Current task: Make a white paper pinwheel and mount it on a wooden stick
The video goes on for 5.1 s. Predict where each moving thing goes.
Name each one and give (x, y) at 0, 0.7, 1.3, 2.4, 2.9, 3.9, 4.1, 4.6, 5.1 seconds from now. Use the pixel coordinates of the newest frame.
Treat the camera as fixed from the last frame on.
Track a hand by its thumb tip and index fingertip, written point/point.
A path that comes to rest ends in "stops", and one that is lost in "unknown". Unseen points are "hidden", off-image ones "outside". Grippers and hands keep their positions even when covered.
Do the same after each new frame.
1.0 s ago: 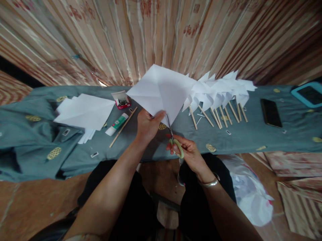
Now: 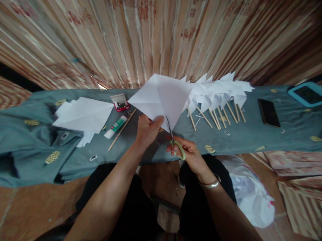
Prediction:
creased white paper square: (161, 101) (161, 100) (163, 103) (168, 106) (170, 108) (168, 108) (167, 107) (167, 116) (179, 126)
green-handled scissors: (174, 141) (173, 141) (174, 140) (175, 139) (177, 138) (176, 138) (175, 140) (199, 135) (204, 134)
left hand: (163, 117)/(161, 122) (164, 118)/(162, 121) (166, 119)/(164, 123) (170, 122)/(168, 125) (171, 124)/(170, 127) (171, 123)/(169, 126) (170, 121)/(168, 124) (155, 124)/(156, 120) (165, 132)/(162, 129)
right hand: (172, 148)/(166, 140) (171, 147)/(166, 140) (172, 145)/(167, 139) (171, 143)/(170, 145) (172, 142)/(170, 144) (172, 142)/(170, 146) (171, 143)/(168, 145) (199, 139)/(189, 133) (190, 136)/(193, 132)

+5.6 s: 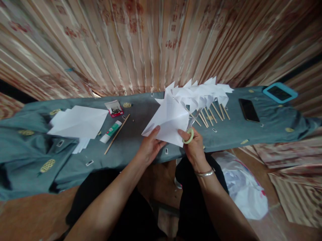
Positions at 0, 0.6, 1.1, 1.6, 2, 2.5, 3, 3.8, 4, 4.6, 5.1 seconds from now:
creased white paper square: (168, 121) (142, 106) (143, 106) (153, 113) (138, 104) (148, 108) (150, 108) (148, 109) (148, 109) (151, 111) (155, 113)
green-handled scissors: (190, 131) (166, 147) (165, 153) (167, 144) (167, 149) (168, 147) (168, 146) stops
left hand: (161, 127)/(160, 126) (134, 110)/(132, 105) (134, 110)/(134, 108) (141, 113)/(141, 113) (129, 110)/(127, 104) (138, 113)/(139, 108) (140, 114)/(140, 109) (138, 114)/(138, 109) (138, 114)/(137, 110) (142, 116)/(142, 111) (146, 116)/(146, 114)
right hand: (178, 131)/(181, 127) (166, 155)/(158, 149) (163, 162)/(160, 159) (165, 149)/(161, 151) (165, 156)/(161, 153) (164, 155)/(161, 152) (164, 153)/(161, 151) (162, 155)/(160, 150) (161, 156)/(160, 150) (161, 153)/(160, 148) (162, 152)/(160, 148)

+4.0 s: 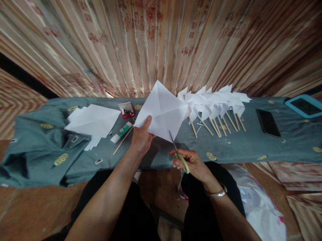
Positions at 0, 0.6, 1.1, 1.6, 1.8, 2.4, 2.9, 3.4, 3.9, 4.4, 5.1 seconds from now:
creased white paper square: (161, 112) (164, 115) (168, 118) (169, 118) (169, 119) (170, 119) (171, 120) (171, 119) (155, 114) (174, 150) (176, 127)
green-handled scissors: (177, 153) (178, 152) (179, 151) (179, 151) (179, 151) (180, 151) (180, 150) (181, 150) (192, 159) (204, 145) (198, 139)
left hand: (151, 117)/(151, 113) (155, 119)/(155, 114) (159, 119)/(158, 118) (160, 121)/(159, 120) (161, 122)/(160, 119) (162, 122)/(160, 121) (163, 122)/(161, 122) (164, 122)/(162, 121) (148, 116)/(146, 112) (168, 141)/(165, 138) (184, 144)/(177, 132)
right hand: (172, 163)/(169, 156) (172, 160)/(170, 154) (173, 159)/(170, 154) (173, 158)/(170, 155) (173, 158)/(170, 154) (172, 160)/(171, 154) (171, 158)/(172, 156) (172, 158)/(173, 155) (190, 169)/(182, 164) (192, 153)/(194, 143) (185, 138)/(191, 134)

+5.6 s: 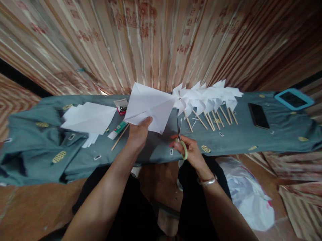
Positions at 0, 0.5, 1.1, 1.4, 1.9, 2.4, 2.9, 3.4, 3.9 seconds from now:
creased white paper square: (150, 108) (151, 110) (152, 113) (152, 112) (150, 112) (154, 114) (153, 113) (157, 115) (159, 116)
green-handled scissors: (180, 139) (172, 147) (170, 147) (170, 147) (170, 147) (170, 146) stops
right hand: (171, 143)/(171, 140) (167, 151)/(165, 153) (165, 152)/(164, 155) (164, 153)/(164, 154) (163, 154)/(164, 153) (165, 152)/(165, 153) stops

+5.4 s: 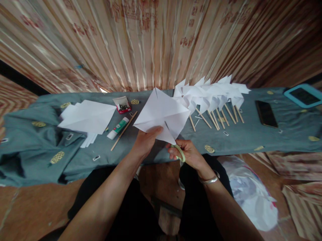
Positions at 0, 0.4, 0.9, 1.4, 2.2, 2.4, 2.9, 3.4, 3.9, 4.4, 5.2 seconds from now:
creased white paper square: (162, 116) (162, 117) (162, 117) (155, 111) (178, 152) (181, 138) (170, 122) (155, 106) stops
green-handled scissors: (175, 144) (175, 145) (175, 145) (182, 149) (205, 139) (209, 136) (198, 130) (176, 149) stops
left hand: (164, 128)/(160, 125) (164, 128)/(160, 126) (164, 128)/(160, 126) (157, 122)/(152, 114) (173, 155)/(170, 147) (168, 138)/(172, 138) (166, 123)/(163, 120) (149, 109)/(147, 103) (152, 109)/(148, 102) (151, 111)/(149, 104) (149, 110)/(148, 104)
right hand: (166, 153)/(168, 151) (166, 152)/(168, 151) (166, 152)/(168, 151) (177, 158)/(175, 156) (194, 147)/(195, 141) (196, 139)/(197, 134) (186, 130)/(188, 129) (174, 157)/(167, 155) (174, 153)/(167, 154) (174, 152)/(167, 153) (172, 155)/(168, 154)

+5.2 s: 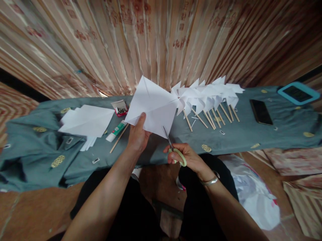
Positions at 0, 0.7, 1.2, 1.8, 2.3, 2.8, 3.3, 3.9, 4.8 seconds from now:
creased white paper square: (151, 108) (151, 109) (157, 112) (158, 114) (159, 115) (159, 115) (159, 116) stops
left hand: (145, 113)/(145, 107) (145, 114)/(144, 107) (149, 116)/(147, 109) (152, 117)/(151, 112) (153, 118)/(153, 114) (152, 119)/(152, 114) (152, 119)/(152, 114) (151, 120)/(152, 114) (154, 120)/(152, 117)

